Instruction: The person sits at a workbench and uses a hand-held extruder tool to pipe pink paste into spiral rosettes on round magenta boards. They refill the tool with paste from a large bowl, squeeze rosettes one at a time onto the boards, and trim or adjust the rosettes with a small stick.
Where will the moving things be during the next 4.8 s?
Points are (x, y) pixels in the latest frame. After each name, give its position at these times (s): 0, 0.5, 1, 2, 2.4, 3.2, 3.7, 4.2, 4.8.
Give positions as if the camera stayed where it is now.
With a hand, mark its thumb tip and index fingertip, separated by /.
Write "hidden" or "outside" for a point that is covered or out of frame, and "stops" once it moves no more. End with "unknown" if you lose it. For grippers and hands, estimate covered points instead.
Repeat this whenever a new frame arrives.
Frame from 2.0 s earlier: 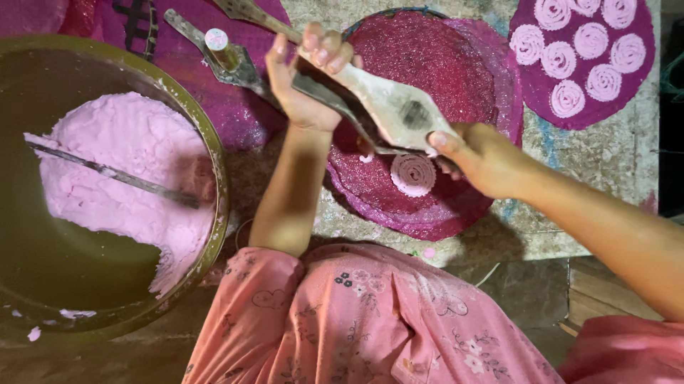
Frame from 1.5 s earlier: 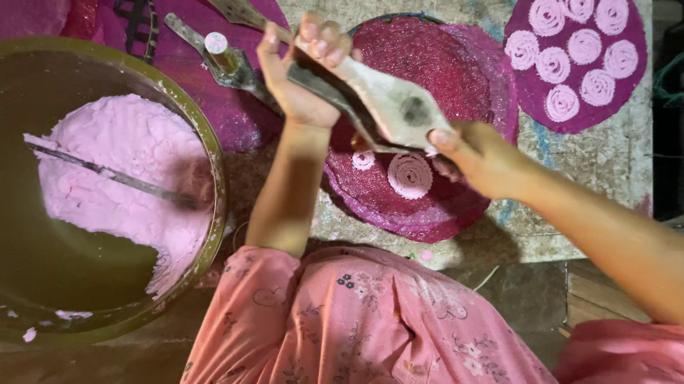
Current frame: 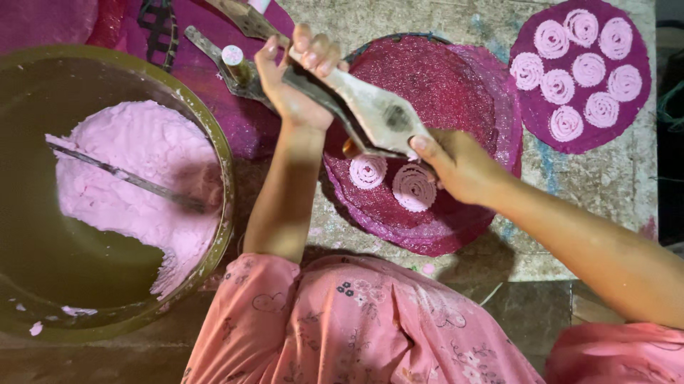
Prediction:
wooden-handled paste extruder: (374, 122) (421, 159) (430, 126) (394, 104) (395, 104) (457, 111) (522, 133) (567, 162) (580, 198)
left hand: (271, 37)/(299, 51) (331, 82)/(351, 93) (359, 34)/(397, 51) (310, 4)/(338, 18) (360, 123)/(360, 95) (341, 149)/(348, 132) (337, 168)/(354, 123) (187, 138)/(187, 127) (324, 211)/(325, 162)
right hand: (417, 139)/(419, 162) (468, 171)/(477, 211) (475, 147)/(469, 173) (430, 122)/(420, 131) (431, 122)/(420, 140) (497, 147)/(454, 152) (547, 185)/(491, 174) (584, 215)/(523, 192) (536, 260)/(513, 235)

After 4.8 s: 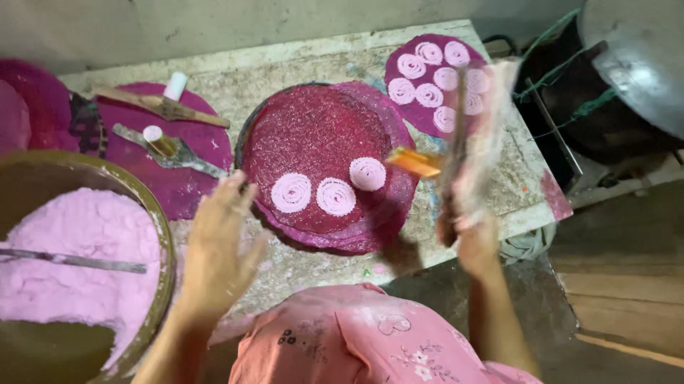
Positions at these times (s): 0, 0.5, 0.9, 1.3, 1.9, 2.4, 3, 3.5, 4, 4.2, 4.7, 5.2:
wooden-handled paste extruder: (465, 160) (119, 362) (65, 357) (107, 312) (41, 294) outside outside outside outside outside outside (83, 291)
thin dark stick: (71, 259) (71, 259) (71, 259) (71, 259) (71, 259) (113, 243) (182, 297) (186, 315) (169, 327) (175, 324) (163, 339) hidden
left hand: (258, 232)/(244, 187) (189, 348)/(207, 320) (68, 334)/(91, 315) (117, 330)/(145, 312) (77, 299)/(40, 286) (23, 314)/outside (19, 325)/outside (19, 326)/outside (11, 326)/outside (10, 328)/outside (12, 325)/outside (112, 313)/(86, 287)
right hand: (454, 219)/(437, 210) (172, 381)/(163, 320) outside/(170, 368) (161, 234)/(130, 229) (161, 264)/(106, 257) (141, 244)/(133, 235) (231, 275)/(223, 271) (218, 315)/(224, 303) (223, 318)/(230, 312) (228, 322)/(233, 314) (225, 320)/(209, 319) (140, 307)/(138, 297)

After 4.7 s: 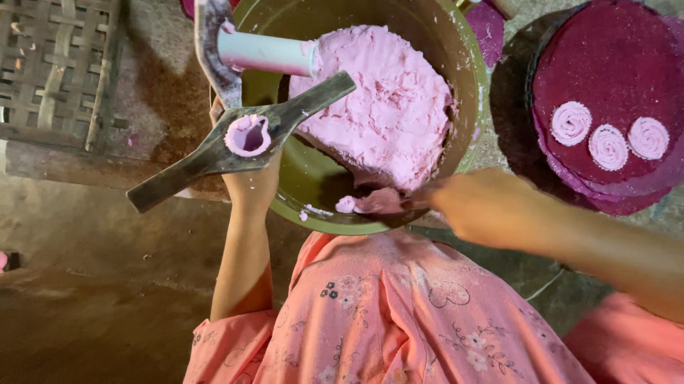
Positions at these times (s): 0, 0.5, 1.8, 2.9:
wooden-handled paste extruder: (246, 129) (364, 128) (324, 58) (320, 74)
thin dark stick: (406, 203) hidden (428, 85) (497, 46)
left hand: (283, 129)/(239, 99) (376, 160)/(368, 126) (348, 74)/(333, 35) (311, 117)/(324, 93)
right hand: (458, 212)/(426, 203) (423, 168)/(419, 157) (467, 136)/(456, 97) (519, 73)/(510, 33)

